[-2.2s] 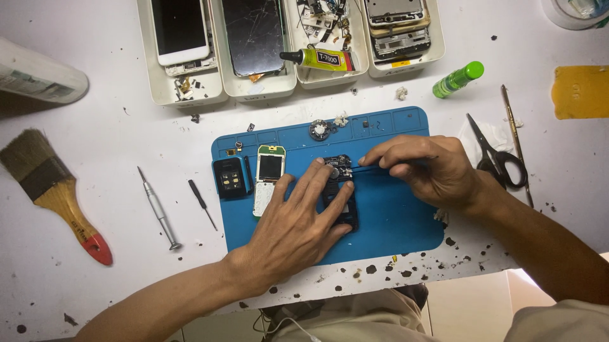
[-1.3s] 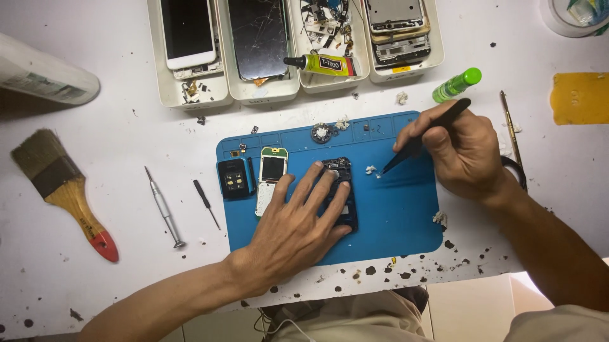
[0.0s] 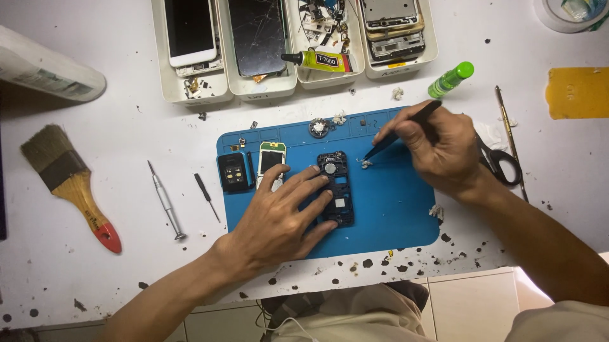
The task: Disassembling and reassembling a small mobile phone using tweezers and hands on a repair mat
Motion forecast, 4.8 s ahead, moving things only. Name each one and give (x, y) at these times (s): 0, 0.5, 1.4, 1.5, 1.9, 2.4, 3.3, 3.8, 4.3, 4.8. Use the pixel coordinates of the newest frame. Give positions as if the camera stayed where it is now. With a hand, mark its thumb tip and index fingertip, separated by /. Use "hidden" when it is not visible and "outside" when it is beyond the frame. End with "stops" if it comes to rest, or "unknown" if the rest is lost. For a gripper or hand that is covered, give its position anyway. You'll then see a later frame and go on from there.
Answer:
black tweezers: (402, 130) (435, 128) (464, 109) (434, 138) (387, 180) (429, 153) (409, 148) (419, 159) stops
white tissue scrap: (340, 119) (340, 119) (342, 118) (342, 117) (355, 136) (372, 163) (372, 163) (372, 163) (372, 163) hidden
left hand: (337, 225)/(332, 194) (365, 178)/(366, 132) (336, 121)/(344, 105) (334, 120)/(342, 120) (336, 113)/(345, 113) (359, 150)/(386, 128) (290, 187)/(266, 197) (287, 173)/(290, 152) (332, 177)/(332, 160) (308, 146)/(323, 146)
right hand: (398, 129)/(390, 128) (438, 124)/(421, 116) (449, 95)/(423, 106) (384, 148)/(389, 136) (373, 169)/(361, 165) (414, 176)/(393, 142) (393, 160)/(388, 127) (346, 227)/(342, 138) (354, 246)/(369, 131) (355, 191)/(344, 172)

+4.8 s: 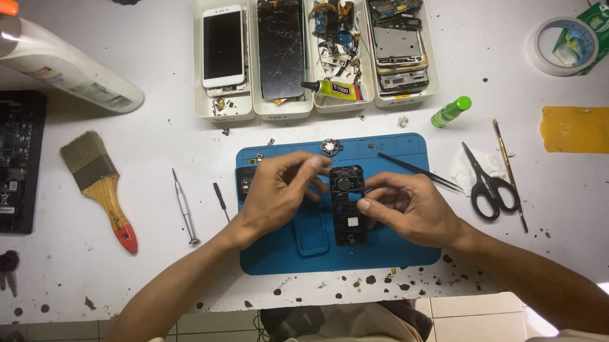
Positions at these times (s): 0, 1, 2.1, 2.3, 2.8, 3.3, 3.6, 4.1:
black phone housing: (348, 205) (351, 199) (343, 190) (344, 190) (348, 189) (347, 186) (348, 186) (344, 196)
left hand: (322, 161)/(334, 162) (324, 149)/(336, 155) (326, 182)/(328, 150) (324, 180)/(325, 152) (297, 160)/(314, 173) (321, 184)/(327, 156) (323, 188)/(328, 156) (341, 209)/(334, 159)
right hand: (362, 206)/(352, 189) (366, 201)/(358, 185) (364, 201)/(350, 182) (364, 201)/(352, 182) (367, 199)/(354, 180) (366, 196)/(356, 177) (367, 197)/(356, 177) (361, 208)/(350, 184)

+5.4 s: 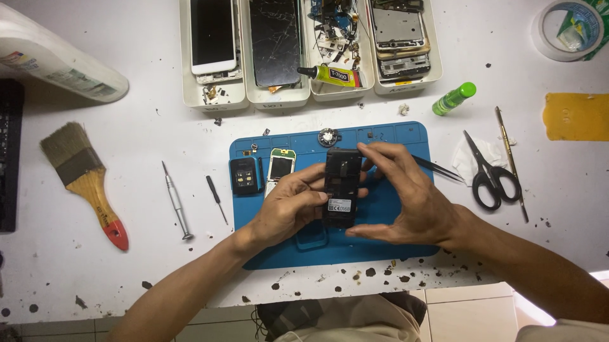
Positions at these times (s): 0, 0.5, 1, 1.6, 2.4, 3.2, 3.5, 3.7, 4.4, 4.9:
black tweezers: (426, 164) (426, 164) (426, 164) (426, 164) (426, 164) (474, 143) (565, 224) (533, 250) (511, 261) (513, 254)
black phone housing: (342, 188) (345, 187) (345, 193) (349, 200) (359, 202) stops
left hand: (326, 198)/(354, 162) (339, 208)/(347, 160) (344, 202)/(332, 153) (310, 160)/(306, 171) (308, 254)/(307, 239) (289, 257)/(285, 252) (280, 266)/(274, 268) (295, 262)/(290, 264) (292, 258)/(290, 264) (303, 263)/(297, 262)
right hand: (349, 231)/(360, 141) (354, 233)/(362, 143) (370, 195)/(358, 161) (368, 195)/(353, 164) (374, 192)/(364, 163) (460, 164)/(464, 115) (530, 222)/(537, 214) (513, 246)/(522, 239) (490, 254)/(500, 248) (493, 248)/(504, 244)

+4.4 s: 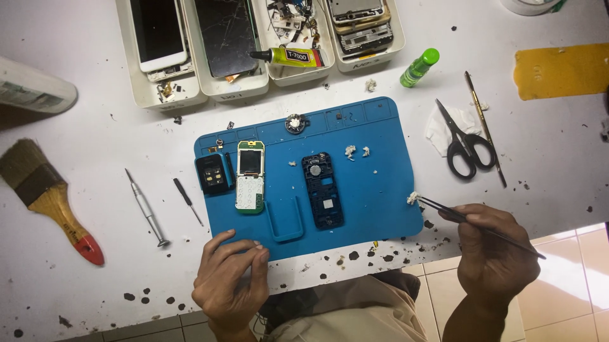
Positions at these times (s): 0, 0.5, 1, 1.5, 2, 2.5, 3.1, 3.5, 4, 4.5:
black tweezers: (481, 227) (483, 220) (478, 216) (429, 207) (413, 205) (416, 213) (424, 208) (423, 203) (424, 198) (398, 199)
crumpled white tissue wad: (413, 199) (420, 194) (419, 191) (361, 202) (364, 185) (364, 185) (367, 189) (366, 190) stops
left hand: (265, 250)/(264, 256) (278, 254)/(272, 253) (273, 251)/(268, 251) (277, 250)/(271, 249) (278, 250)/(272, 248) (359, 197)/(357, 178) (358, 195)/(367, 189) (362, 192)/(364, 193) (361, 193)/(363, 190) (353, 221)/(336, 190)
right hand: (465, 222)/(474, 215) (467, 215)/(478, 210) (462, 212)/(469, 206) (415, 209)/(421, 200) (414, 216)/(418, 199) (410, 220)/(410, 206) (417, 215)/(415, 202) (423, 212)/(421, 197) (420, 211)/(412, 194) (385, 216)/(379, 197)

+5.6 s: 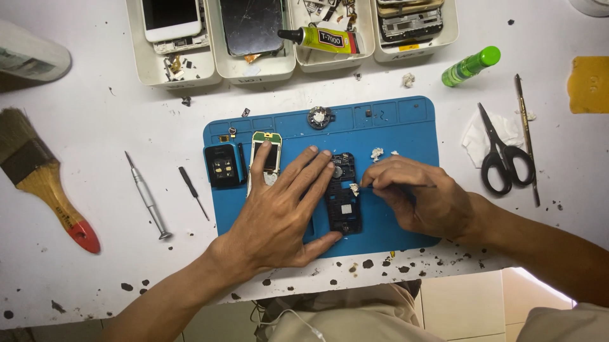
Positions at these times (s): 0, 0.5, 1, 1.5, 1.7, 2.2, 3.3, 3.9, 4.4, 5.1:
black tweezers: (404, 186) (392, 234) (415, 186) (393, 195) (414, 174) (395, 167) (400, 171) (408, 176) (401, 179) (413, 171)
crumpled white tissue wad: (355, 189) (354, 189) (353, 177) (349, 175) (350, 178) (342, 195) (344, 197) (339, 187) (342, 186) (345, 185)
left hand: (342, 237)/(333, 168) (342, 235)/(332, 168) (342, 236)/(333, 167) (342, 235)/(334, 168) (343, 237)/(335, 168) (341, 238)/(337, 191) (344, 235)/(339, 197) (342, 237)/(335, 187) (343, 238)/(338, 182) (340, 241)/(349, 167)
right hand: (377, 188)/(380, 182) (371, 218)/(371, 215) (394, 192)/(396, 183) (380, 196)/(375, 189) (388, 182)/(394, 169) (375, 178)/(378, 169) (384, 186)/(385, 171) (385, 188)/(386, 177) (377, 189)/(377, 177) (391, 182)/(391, 172)

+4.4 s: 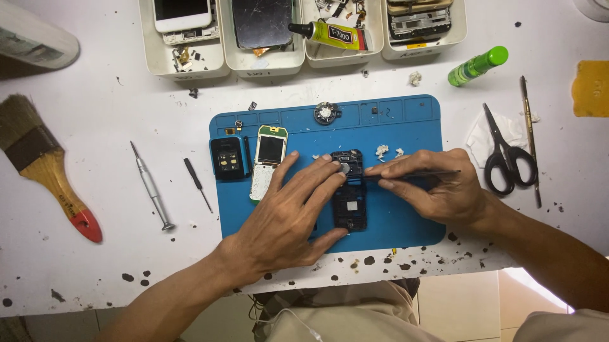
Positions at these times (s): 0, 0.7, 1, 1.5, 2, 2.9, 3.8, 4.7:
black tweezers: (407, 176) (419, 168) (412, 173) (410, 171) (408, 171) (414, 171) (406, 169) (409, 161)
left hand: (347, 233)/(345, 177) (344, 237)/(356, 163) (347, 236)/(349, 168) (347, 235)/(343, 182) (348, 235)/(336, 184) (348, 235)/(343, 163) stops
right hand: (383, 186)/(383, 173) (396, 179)/(397, 168) (393, 186)/(392, 175) (395, 185)/(390, 169) (393, 185)/(389, 169) (400, 180)/(396, 165) (390, 177)/(385, 164) (393, 170)/(389, 163)

